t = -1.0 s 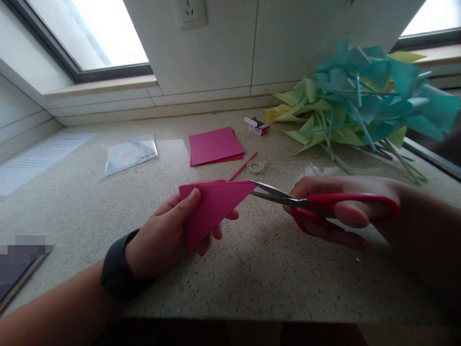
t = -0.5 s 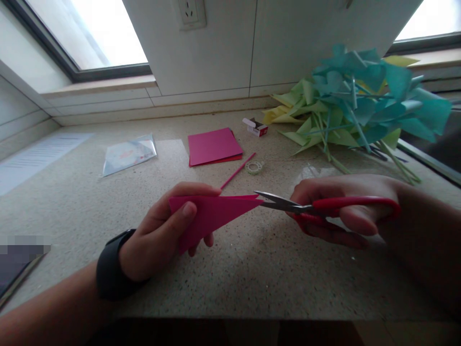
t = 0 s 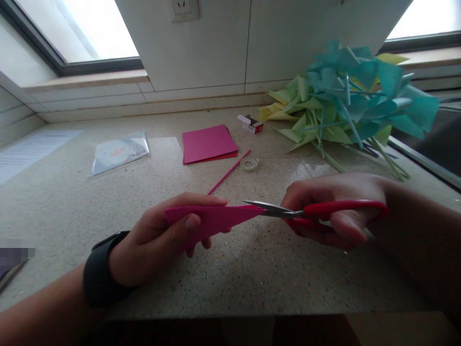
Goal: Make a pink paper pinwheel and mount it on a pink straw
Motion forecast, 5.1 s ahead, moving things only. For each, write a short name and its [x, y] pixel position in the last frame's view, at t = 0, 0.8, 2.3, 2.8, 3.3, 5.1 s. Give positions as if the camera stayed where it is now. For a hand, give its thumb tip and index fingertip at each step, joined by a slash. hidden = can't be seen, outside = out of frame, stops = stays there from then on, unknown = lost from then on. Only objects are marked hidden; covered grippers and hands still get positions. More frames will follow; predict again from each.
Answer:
creased pink paper square: [209, 220] [209, 220] [218, 230] [218, 229] [226, 235] [230, 239]
red-handled scissors: [308, 213] [304, 213] [300, 225] [299, 225] [293, 231] [288, 237]
left hand: [200, 217]/[220, 202] [197, 220]/[221, 203] [212, 237]/[242, 216] [213, 238]/[242, 216] [220, 244]/[251, 222] [226, 248]/[256, 225]
right hand: [360, 238]/[327, 237] [337, 249]/[324, 235] [336, 259]/[320, 238] [319, 264]/[317, 240] [323, 268]/[313, 248] [315, 300]/[302, 266]

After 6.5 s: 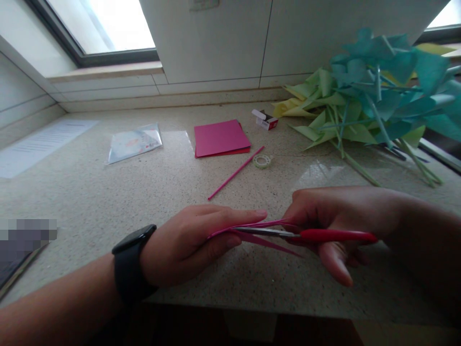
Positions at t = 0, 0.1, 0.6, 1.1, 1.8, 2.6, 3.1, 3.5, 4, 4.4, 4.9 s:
creased pink paper square: [249, 234] [249, 233] [237, 205] [241, 209] [261, 186] [250, 188] [249, 187] [253, 185] [248, 184] [247, 182] [245, 185]
red-handled scissors: [304, 235] [304, 235] [314, 169] [300, 185] hidden hidden hidden hidden hidden hidden hidden
left hand: [240, 240]/[270, 218] [240, 240]/[270, 218] [224, 230]/[257, 195] [246, 248]/[263, 205] [284, 238]/[274, 171] [235, 178]/[235, 179] [226, 171]/[223, 176] [225, 170]/[228, 176] [223, 170]/[224, 170] [217, 167]/[219, 167] [247, 194]/[234, 167]
right hand: [330, 296]/[323, 262] [334, 298]/[322, 259] [305, 197]/[323, 192] [312, 189]/[320, 198] [264, 196]/[274, 188] [270, 188]/[281, 188] [268, 182]/[274, 182] [270, 176]/[281, 180] stops

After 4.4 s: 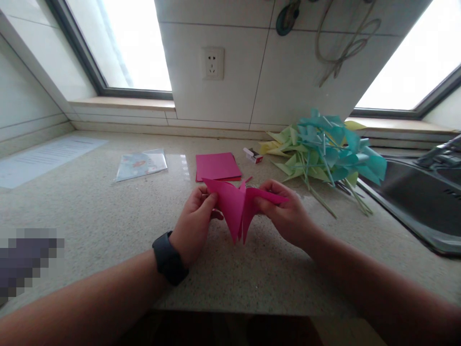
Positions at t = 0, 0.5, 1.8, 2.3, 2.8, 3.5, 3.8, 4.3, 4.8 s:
creased pink paper square: [239, 205] [238, 207] [246, 211] [246, 213] [245, 215] [247, 206] [247, 204] [248, 191] [257, 203]
left hand: [219, 192]/[219, 192] [240, 213]/[231, 193] [241, 220]/[248, 217] [242, 224]/[248, 221] [242, 225]/[246, 225] [233, 199]/[232, 194] [229, 198]/[229, 190] [227, 199]/[226, 192] [238, 206]/[241, 209]
right hand: [254, 199]/[260, 201] [253, 201]/[261, 203] [254, 217]/[252, 211] [254, 220]/[253, 213] [253, 222]/[250, 215] [261, 194]/[261, 191] [261, 192]/[263, 193] [268, 199]/[272, 196] [272, 206]/[274, 200]

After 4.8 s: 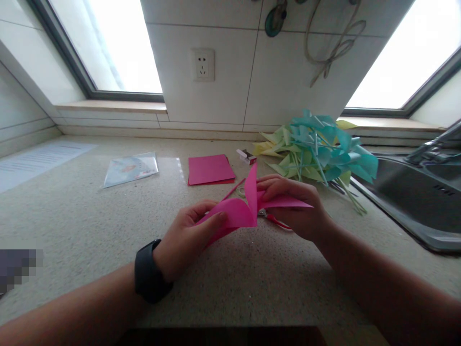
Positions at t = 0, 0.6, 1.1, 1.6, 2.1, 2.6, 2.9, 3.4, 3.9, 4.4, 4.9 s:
creased pink paper square: [247, 207] [244, 200] [258, 215] [261, 228] [242, 200] [242, 192] [239, 195] [231, 208] [243, 237] stops
red-handled scissors: [271, 218] [279, 203] [273, 195] [268, 190] hidden hidden hidden [269, 193] stops
left hand: [228, 211]/[232, 213] [221, 211]/[223, 212] [224, 227]/[228, 227] [225, 227]/[231, 232] [218, 211]/[225, 212] [217, 211]/[224, 205] [214, 213]/[221, 204] [223, 231]/[232, 225] [233, 255]/[237, 255] [237, 265]/[238, 234] [238, 268]/[241, 233]
right hand: [263, 209]/[264, 203] [276, 224]/[269, 207] [272, 204]/[273, 193] [263, 197]/[269, 191] [259, 189]/[264, 193] [253, 202]/[257, 204] [249, 207]/[253, 209] [253, 229]/[248, 229] [251, 245]/[251, 236] [252, 251]/[243, 222] [255, 252]/[241, 220]

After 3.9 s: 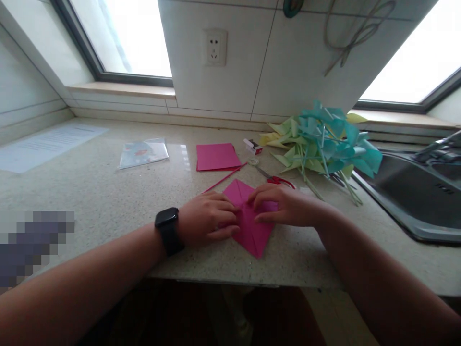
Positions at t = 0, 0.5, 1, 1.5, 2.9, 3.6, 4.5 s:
creased pink paper square: [247, 216] [246, 217] [246, 217] [245, 216] [244, 203] [246, 201] [246, 208]
left hand: [238, 230]/[241, 231] [241, 239]/[242, 215] [242, 241]/[245, 214] [240, 234]/[243, 212] [231, 207]/[238, 192] [242, 215]/[245, 210] [240, 209]/[239, 205]
right hand: [254, 222]/[254, 216] [254, 229]/[247, 205] [256, 230]/[245, 203] [256, 230]/[246, 201] [247, 211]/[248, 206] [247, 228]/[245, 211] [244, 213]/[243, 208]

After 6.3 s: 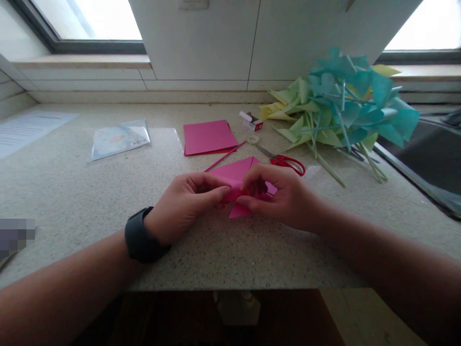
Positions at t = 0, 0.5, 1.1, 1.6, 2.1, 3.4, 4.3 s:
left hand: [233, 190]/[231, 191] [231, 182]/[233, 186] [231, 184]/[227, 180] [229, 183]/[226, 182] [228, 180]/[229, 175] [231, 187]/[226, 185] [234, 187]/[228, 186]
right hand: [238, 201]/[244, 195] [241, 195]/[241, 194] [242, 195]/[232, 192] [238, 204]/[240, 203] [242, 192]/[239, 193] [239, 195]/[246, 196] [241, 196]/[249, 198]

